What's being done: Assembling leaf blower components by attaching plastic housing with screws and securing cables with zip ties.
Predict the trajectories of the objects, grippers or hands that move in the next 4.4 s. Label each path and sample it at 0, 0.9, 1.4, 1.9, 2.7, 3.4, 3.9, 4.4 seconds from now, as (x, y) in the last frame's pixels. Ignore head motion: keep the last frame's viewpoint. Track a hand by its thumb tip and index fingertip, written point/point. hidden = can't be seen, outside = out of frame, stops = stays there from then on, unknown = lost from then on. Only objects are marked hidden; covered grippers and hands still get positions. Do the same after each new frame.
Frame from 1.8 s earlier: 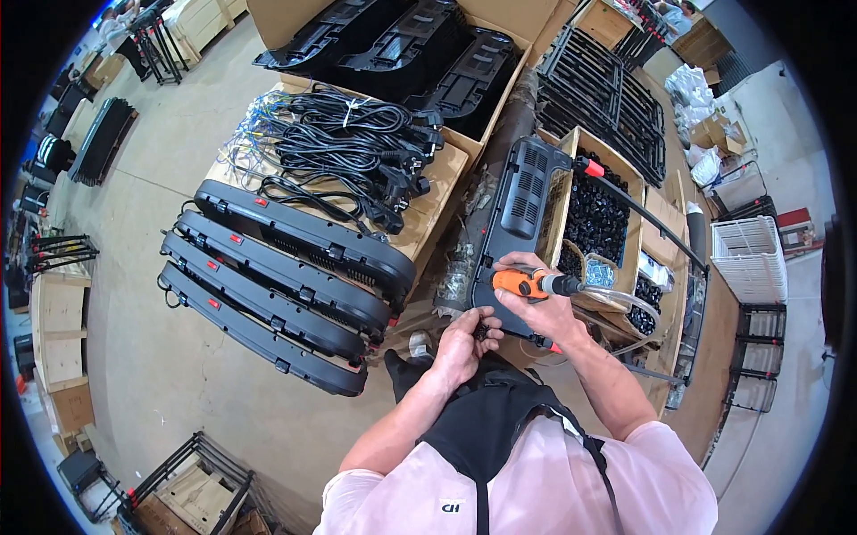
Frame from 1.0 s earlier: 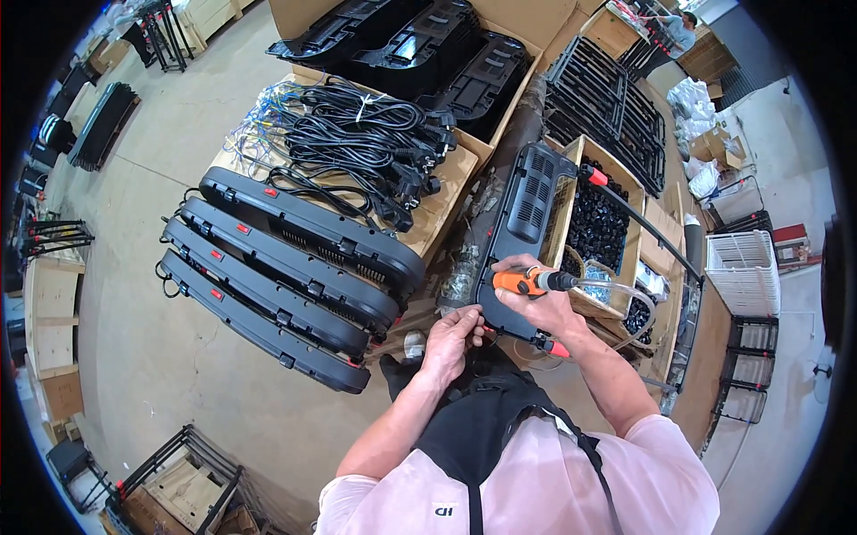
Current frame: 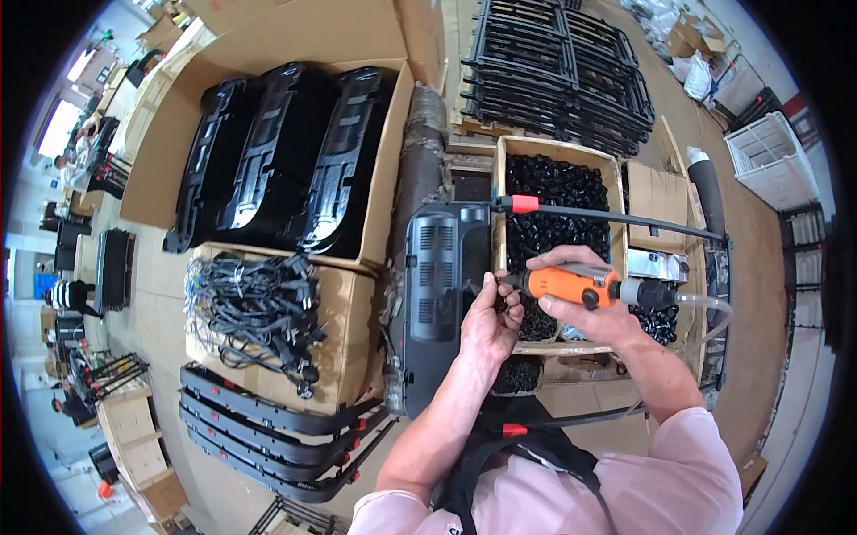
orange pneumatic screwdriver: (576, 286) (522, 184) (517, 181) (540, 185) (505, 167) (468, 172) (485, 186) (468, 213)
left hand: (483, 274)/(500, 275) (503, 247)/(518, 244) (499, 242)/(510, 239) (465, 222)/(477, 221) (460, 217)/(479, 211) (482, 243)/(490, 238) (440, 242)/(457, 243) (421, 246)/(437, 243)
right hand: (544, 303)/(544, 262) (503, 201)/(497, 178) (499, 204)/(492, 177) (515, 208)/(509, 172) (481, 190)/(476, 156) (456, 196)/(449, 177) (462, 212)/(452, 175) (450, 244)/(437, 203)

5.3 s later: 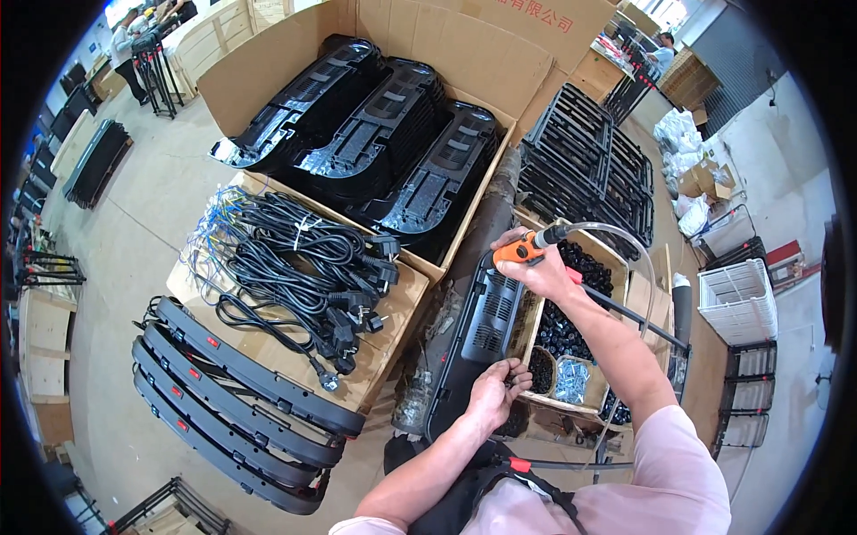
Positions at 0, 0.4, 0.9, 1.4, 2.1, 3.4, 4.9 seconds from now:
orange pneumatic screwdriver: (522, 249) (563, 254) (671, 353) (650, 366) (595, 337) (590, 348) (590, 348)
left hand: (504, 361)/(518, 362) (496, 376)/(508, 378) (508, 406)/(501, 408) (548, 360)/(545, 349) (550, 331)/(547, 328) (536, 381)/(538, 381) (541, 387)/(546, 391)
right hand: (502, 268)/(501, 249) (530, 268)/(530, 237) (636, 356)/(640, 329) (626, 368)/(627, 350) (577, 343)/(576, 338) (568, 374)/(565, 374) (586, 382)/(580, 378)

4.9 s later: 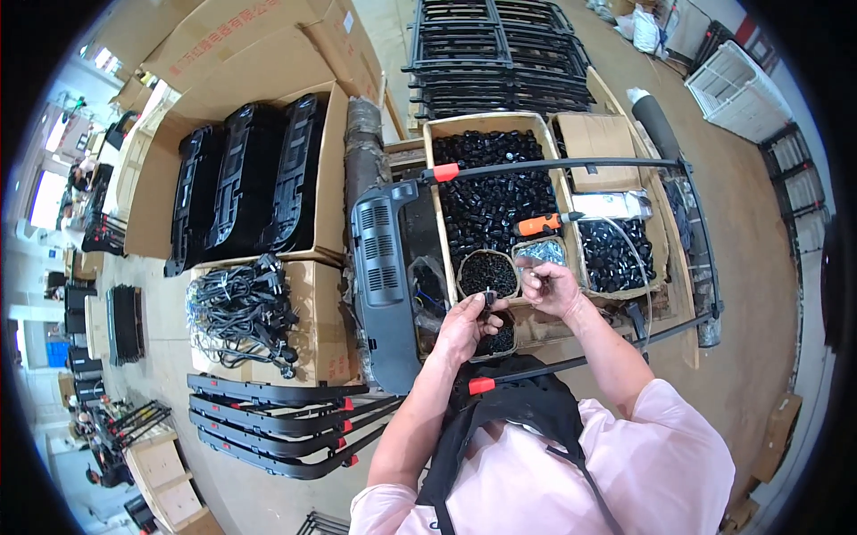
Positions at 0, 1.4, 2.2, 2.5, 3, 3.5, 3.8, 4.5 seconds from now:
left hand: (480, 295)/(494, 295) (372, 382)/(382, 369) (396, 361)/(405, 349) (414, 333)/(426, 327) (423, 315)/(438, 314) (392, 297)/(415, 292) (399, 321)/(420, 315) (428, 313)/(445, 308)
right hand: (531, 267)/(519, 266) (385, 347)/(379, 335) (399, 322)/(389, 313) (408, 310)/(396, 298) (428, 308)/(423, 304) (389, 268)/(383, 254) (366, 243)/(359, 231) (452, 251)/(450, 243)

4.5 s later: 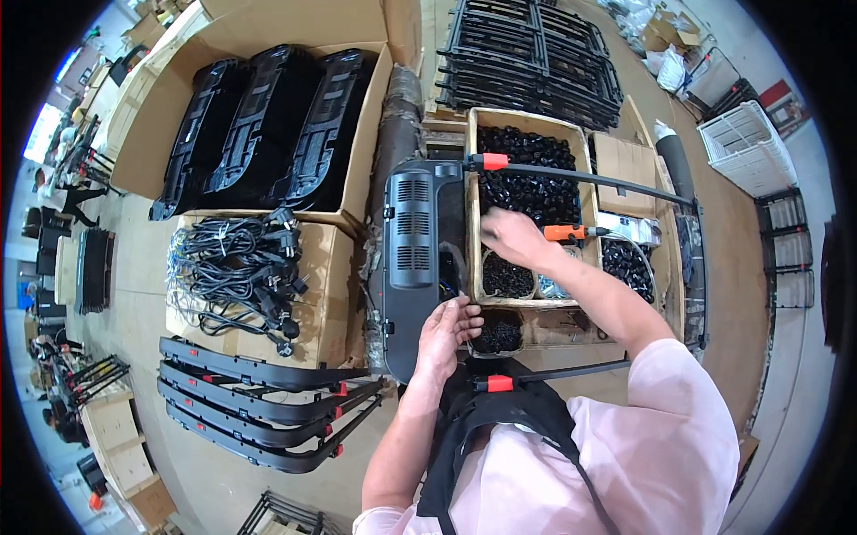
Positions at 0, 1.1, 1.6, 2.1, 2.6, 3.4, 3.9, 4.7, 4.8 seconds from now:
orange pneumatic screwdriver: (564, 233) (564, 233) (564, 233) (546, 217) (566, 218) (522, 224) (456, 194) (402, 169) (404, 166)
handful of small black screws: hidden hidden (506, 269) (511, 291) (486, 278) (456, 258) (462, 270) (441, 271) (438, 271)
left hand: (454, 302)/(468, 300) (492, 250)/(497, 257) (500, 253)/(510, 253) (511, 271)/(520, 267) (474, 256)/(487, 255) (442, 238)/(452, 232) (447, 248)/(463, 245) (447, 271)/(459, 265) (444, 270)/(457, 265)
right hand: (484, 243)/(483, 235) (511, 281)/(510, 277) (551, 254)/(549, 251) (531, 227)/(541, 213) (543, 224)/(549, 208) (496, 234)/(505, 202) (435, 206)/(444, 174) (391, 193)/(392, 173) (394, 192)/(395, 172)

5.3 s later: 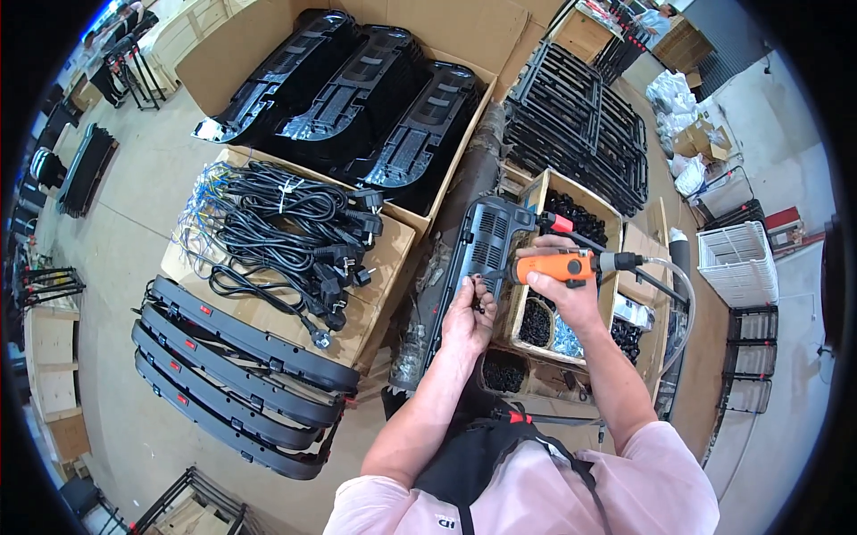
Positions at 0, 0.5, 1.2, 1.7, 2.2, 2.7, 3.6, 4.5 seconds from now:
orange pneumatic screwdriver: (558, 266) (560, 275) (525, 236) (506, 222) (545, 325) (547, 339) (497, 339) (522, 360)
handful of small black screws: (478, 302) (483, 298) hidden hidden (465, 352) (469, 356) hidden (456, 372)
left hand: (464, 279)/(478, 279) (469, 275)/(482, 271) (497, 313)/(508, 310) (492, 332)/(500, 328) (451, 331)/(466, 325) (455, 339)/(471, 331) (464, 360)/(476, 356) (440, 349)/(455, 349)
right hand: (530, 276)/(536, 241) (533, 284)/(541, 251) (500, 244)/(508, 216) (484, 237)/(487, 219) (519, 339)/(521, 298) (521, 353)/(522, 313) (474, 351)/(474, 315) (500, 373)/(503, 332)

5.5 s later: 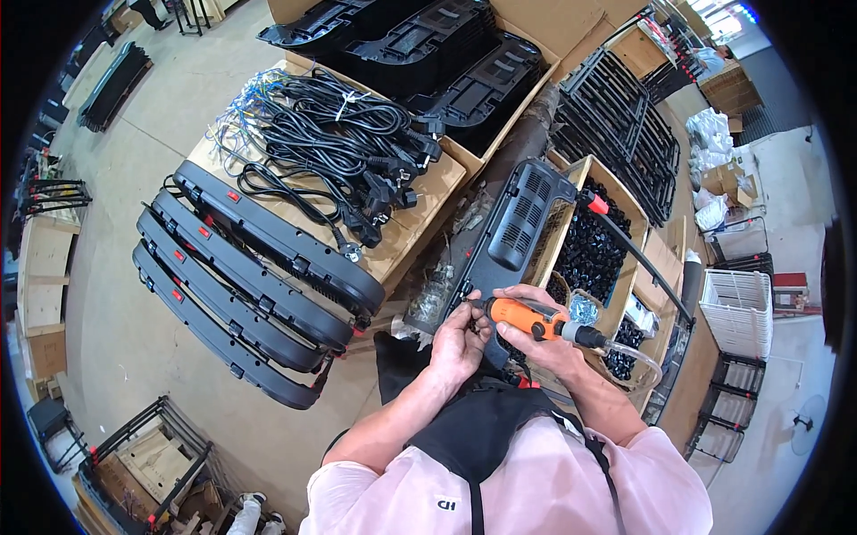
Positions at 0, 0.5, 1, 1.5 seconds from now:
orange pneumatic screwdriver: (529, 320) (504, 326) (541, 335) (618, 457)
left hand: (465, 304)/(477, 295) (469, 312)/(482, 304) (475, 309)/(489, 302) (561, 279)/(560, 275)
right hand: (503, 329)/(508, 293) (482, 333)/(485, 303) (515, 343)/(523, 307) (612, 454)/(622, 438)

